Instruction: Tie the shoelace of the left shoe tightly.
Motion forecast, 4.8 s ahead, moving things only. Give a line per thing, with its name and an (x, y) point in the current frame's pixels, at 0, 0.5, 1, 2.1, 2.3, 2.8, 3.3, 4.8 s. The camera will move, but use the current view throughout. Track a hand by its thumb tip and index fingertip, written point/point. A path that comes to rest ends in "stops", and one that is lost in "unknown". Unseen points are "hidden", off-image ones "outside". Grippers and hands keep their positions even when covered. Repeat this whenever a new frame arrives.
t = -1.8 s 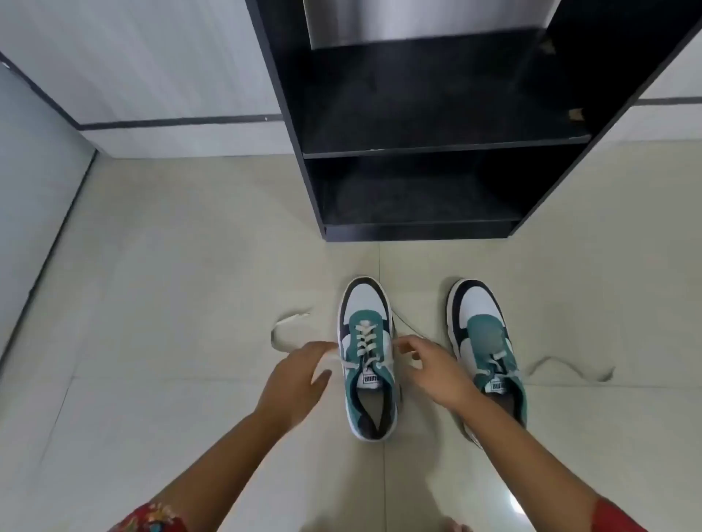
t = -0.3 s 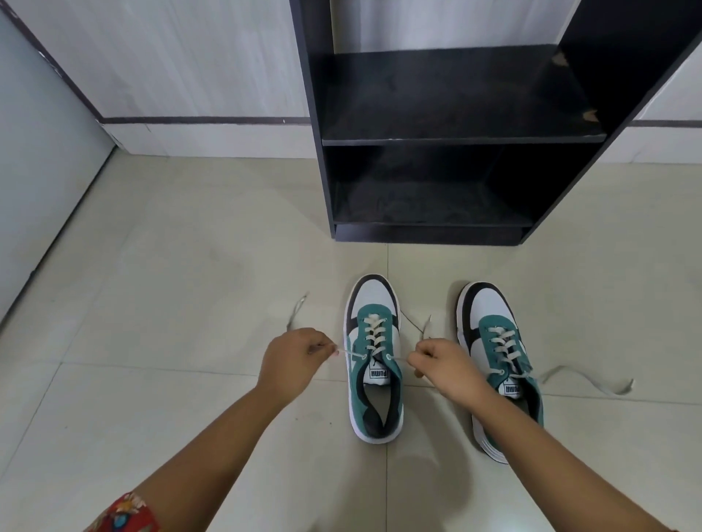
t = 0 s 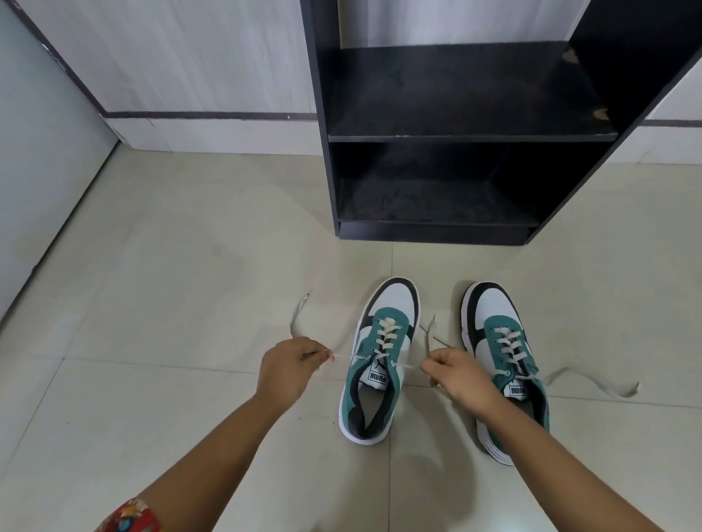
left hand: (328, 348)/(334, 356) (350, 341)/(353, 364) (352, 340)/(352, 354) (374, 328)/(379, 333) (366, 328)/(351, 354) (315, 298)/(293, 334) (319, 349)/(326, 334) (340, 353)/(345, 363)
right hand: (421, 364)/(433, 378) (397, 352)/(400, 374) (391, 349)/(392, 357) (373, 351)/(381, 354) (373, 358)/(367, 339) (428, 306)/(445, 329) (405, 356)/(402, 339) (395, 366)/(405, 391)

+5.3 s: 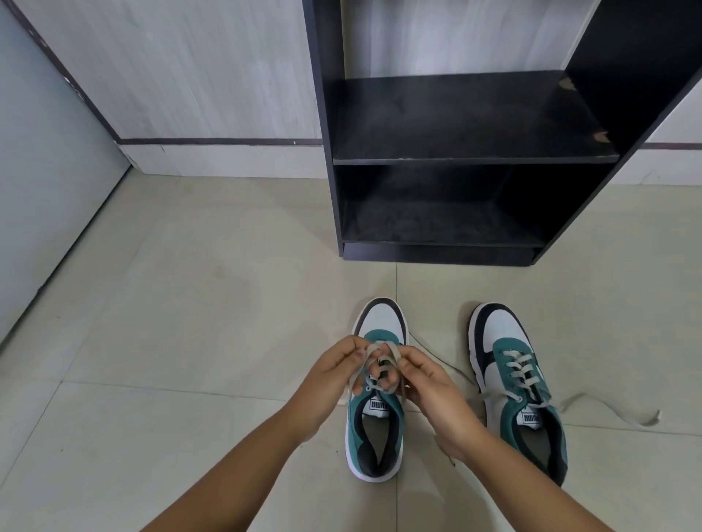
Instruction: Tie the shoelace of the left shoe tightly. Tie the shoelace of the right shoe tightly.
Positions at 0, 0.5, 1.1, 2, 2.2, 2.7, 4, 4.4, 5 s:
teal, white and black sneaker: (377, 388) (377, 388) (377, 389) (375, 389) (375, 389) (376, 389) (355, 375) stops
teal, white and black sneaker: (518, 392) (518, 392) (518, 392) (518, 392) (518, 392) (518, 392) (519, 400) (500, 397) (498, 397)
left hand: (363, 348)/(380, 358) (382, 365)/(385, 369) (372, 376)/(379, 375) (349, 358)/(339, 365) (332, 358)/(346, 366) (321, 364)/(320, 368) (434, 385)/(436, 364) (482, 402)/(484, 375) (478, 389)/(474, 390)
right hand: (397, 360)/(377, 355) (383, 371)/(381, 366) (386, 361)/(378, 372) (397, 380)/(397, 398) (416, 385)/(419, 401) (430, 386)/(441, 394) (531, 403)/(525, 366) (514, 442)/(520, 388) (509, 400)/(525, 421)

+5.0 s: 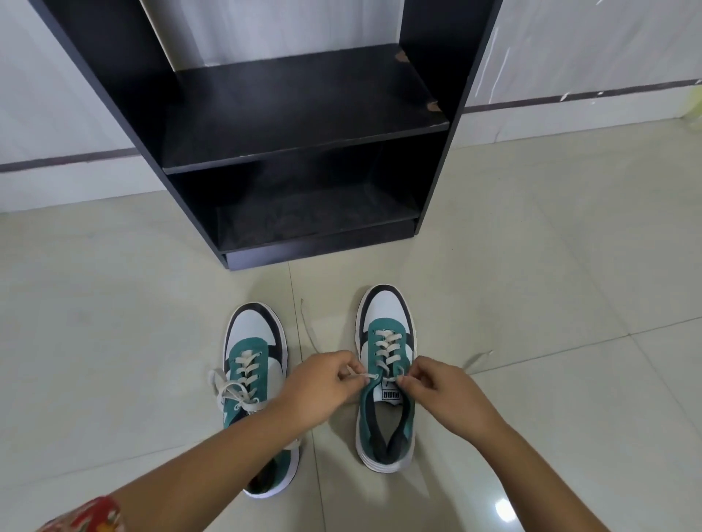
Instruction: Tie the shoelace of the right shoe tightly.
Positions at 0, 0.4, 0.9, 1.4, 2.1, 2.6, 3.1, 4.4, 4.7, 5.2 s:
left hand: (369, 374)/(368, 375) (338, 365)/(336, 378) (325, 366)/(322, 377) (365, 373)/(369, 374) (375, 365)/(379, 363) (384, 353)/(391, 340) (377, 359)/(376, 375) (371, 365)/(370, 360) (354, 367)/(353, 367) (370, 369)/(373, 368)
right hand: (398, 376)/(416, 390) (434, 373)/(445, 387) (438, 381)/(446, 397) (415, 372)/(407, 382) (404, 363)/(383, 351) (378, 384)/(372, 389) (379, 390)/(376, 384) (398, 371)/(395, 359) (429, 375)/(438, 384) (405, 383)/(415, 390)

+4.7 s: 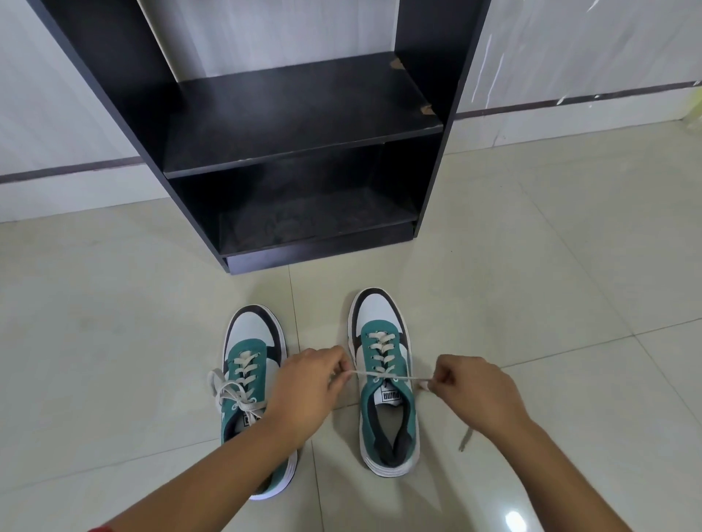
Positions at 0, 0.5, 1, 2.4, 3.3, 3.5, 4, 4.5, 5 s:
left hand: (351, 367)/(350, 367) (368, 369)/(370, 369) (357, 374)/(354, 382) (379, 360)/(376, 360) (379, 368)/(365, 367) (359, 355)/(351, 358) (343, 348)/(341, 354) (333, 350)/(330, 355) (330, 373)/(323, 359)
right hand: (427, 375)/(436, 385) (402, 383)/(413, 391) (410, 388)/(424, 404) (395, 354)/(389, 362) (383, 377)/(385, 395) (403, 378)/(394, 398) (424, 365)/(432, 383) (432, 383)/(447, 393) (405, 397)/(412, 406)

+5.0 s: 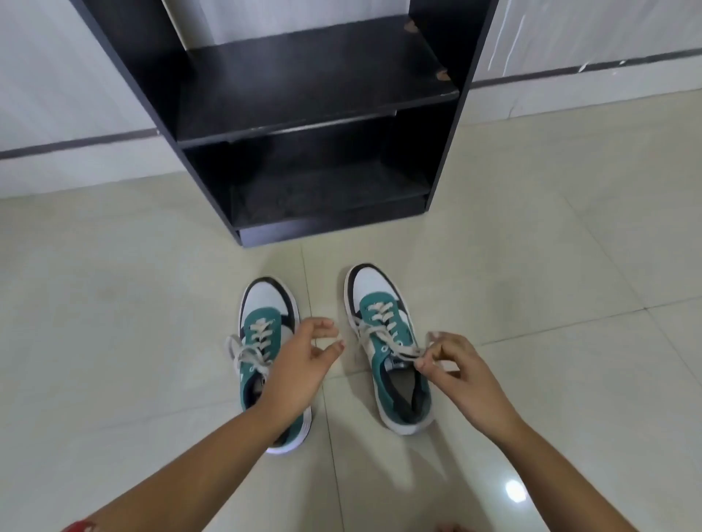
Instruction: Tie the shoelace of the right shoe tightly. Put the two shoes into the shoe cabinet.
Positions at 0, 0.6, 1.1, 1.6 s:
teal, white and black sneaker: (269, 361) (270, 362) (192, 192) outside
teal, white and black sneaker: (388, 348) (372, 345) (363, 199) outside
left hand: (343, 340)/(336, 327) (296, 433)/(280, 414) (216, 343)/(184, 317) unknown
right hand: (416, 363)/(422, 371) (378, 411)/(397, 404) (405, 340)/(433, 305) outside

